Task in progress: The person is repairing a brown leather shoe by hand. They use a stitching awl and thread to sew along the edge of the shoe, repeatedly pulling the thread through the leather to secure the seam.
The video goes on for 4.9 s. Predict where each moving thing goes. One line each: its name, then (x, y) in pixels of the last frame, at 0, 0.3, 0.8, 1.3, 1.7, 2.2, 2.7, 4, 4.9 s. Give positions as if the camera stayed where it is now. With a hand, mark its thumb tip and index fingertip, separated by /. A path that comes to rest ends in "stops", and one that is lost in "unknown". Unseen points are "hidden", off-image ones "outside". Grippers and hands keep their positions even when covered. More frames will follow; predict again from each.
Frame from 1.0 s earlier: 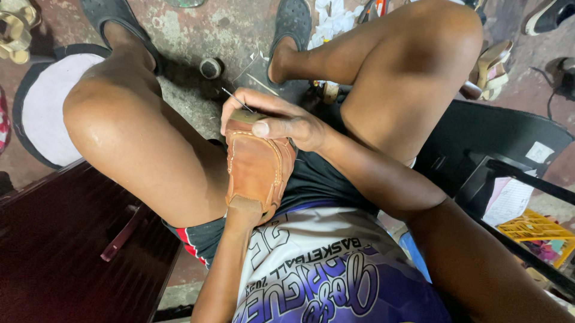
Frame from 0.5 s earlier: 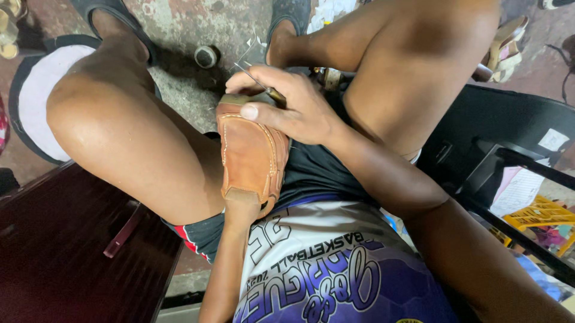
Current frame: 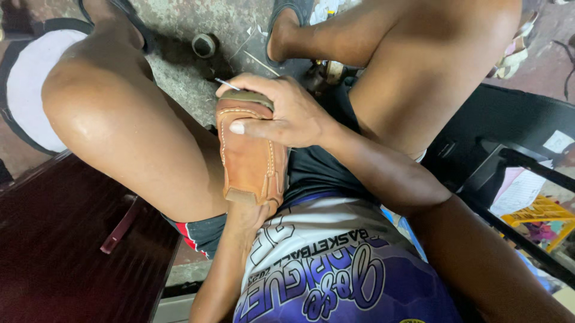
brown leather shoe: (252, 153) (248, 150) (247, 145) (245, 150) (250, 146) (252, 146) (255, 148) (218, 147) (229, 151)
stitching awl: (234, 87) (218, 83) (221, 81) (224, 88) (227, 79) (230, 80) (235, 82) (278, 131) hidden
left hand: (272, 183)/(263, 168) (271, 181)/(262, 165) (273, 183)/(262, 166) (235, 157)/(244, 130) (260, 162)/(252, 140) (272, 170)/(255, 150) (275, 171)/(263, 151) (233, 160)/(231, 137) (269, 173)/(255, 151)
right hand: (232, 131)/(220, 93) (227, 123)/(216, 90) (236, 122)/(214, 94) (238, 131)/(215, 94) (239, 118)/(219, 88) (241, 118)/(221, 87) (249, 124)/(228, 90) (254, 163)/(250, 107) (259, 155)/(236, 120)

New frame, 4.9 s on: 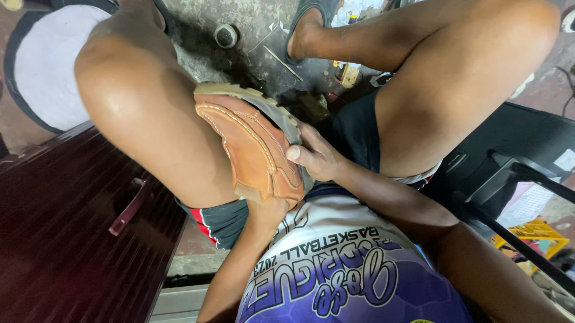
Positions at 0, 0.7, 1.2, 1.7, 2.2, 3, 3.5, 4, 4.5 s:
brown leather shoe: (256, 145) (271, 125) (267, 120) (266, 125) (266, 120) (270, 122) (274, 125) (269, 133) (269, 133)
left hand: (291, 171)/(279, 148) (260, 116)/(264, 103) (257, 121)/(264, 109) (261, 123)/(266, 111) (264, 120)/(269, 110) (271, 118)/(275, 110) (272, 125)/(275, 114) (262, 134)/(264, 121) (260, 130)/(263, 115)
right hand: (292, 152)/(266, 115) (278, 116)/(276, 89) (282, 120)/(285, 84) (275, 128)/(274, 96) (282, 122)/(278, 90) (290, 117)/(285, 85) (288, 118)/(275, 96) (283, 121)/(277, 95) (280, 122)/(277, 95)

